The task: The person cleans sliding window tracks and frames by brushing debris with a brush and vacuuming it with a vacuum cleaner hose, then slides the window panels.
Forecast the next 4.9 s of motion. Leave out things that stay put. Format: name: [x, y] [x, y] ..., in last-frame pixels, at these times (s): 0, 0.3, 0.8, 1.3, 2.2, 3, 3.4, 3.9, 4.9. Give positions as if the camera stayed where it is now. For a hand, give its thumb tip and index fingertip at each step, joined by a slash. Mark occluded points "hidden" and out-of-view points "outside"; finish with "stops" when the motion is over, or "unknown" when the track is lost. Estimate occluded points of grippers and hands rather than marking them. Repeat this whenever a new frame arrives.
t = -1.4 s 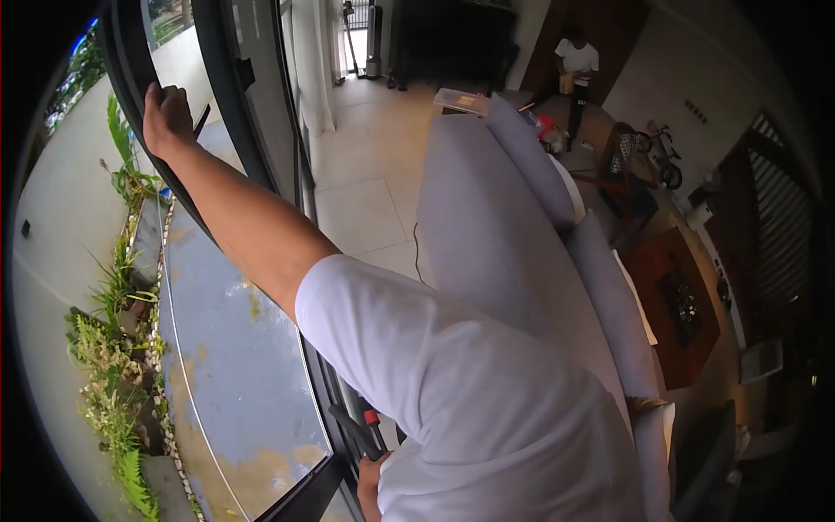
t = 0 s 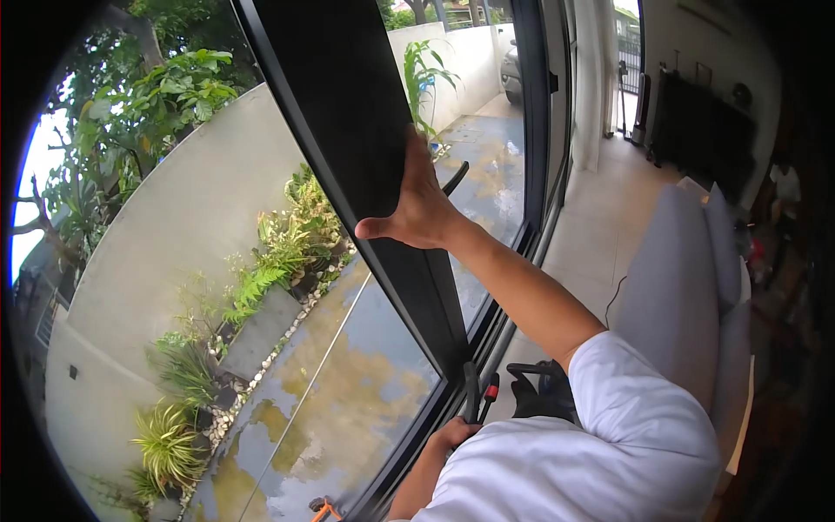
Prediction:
black-framed sliding glass panel with lever handle: [424, 183] [420, 184] [422, 188] [419, 214] [407, 224] stops
black-framed sliding screen panel: [558, 98] [558, 98] [558, 98] [558, 98] [557, 77] [542, 128] [519, 165] [494, 217] [494, 203]
black vacuum hose nozzle and red-black brush: [478, 394] [473, 398] [471, 396] [464, 406] hidden hidden hidden [449, 491] [450, 516]
left hand: [484, 430]/[476, 433] [480, 432]/[471, 438] [476, 435]/[466, 435] [470, 446]/[461, 446] unknown
right hand: [354, 236]/[414, 125] [356, 222]/[410, 131] [355, 223]/[406, 141] [421, 227]/[432, 228] [553, 84]/[560, 83] [541, 100]/[541, 97] [517, 138]/[515, 131] [486, 184]/[480, 172] unknown

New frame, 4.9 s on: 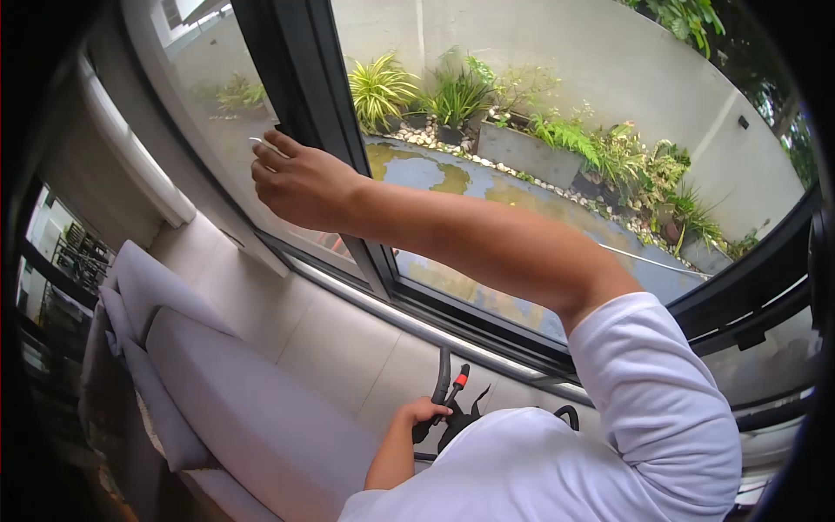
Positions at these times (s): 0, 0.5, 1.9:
black-framed sliding screen panel: [228, 130] [347, 159] [628, 302]
black vacuum hose nozzle and red-black brush: [447, 385] [455, 390] [484, 406]
left hand: [452, 412]/[445, 416] [472, 408]/[465, 412] [488, 430]/[481, 433]
right hand: [288, 200]/[280, 186] [362, 199]/[351, 180] [704, 336]/[709, 323]

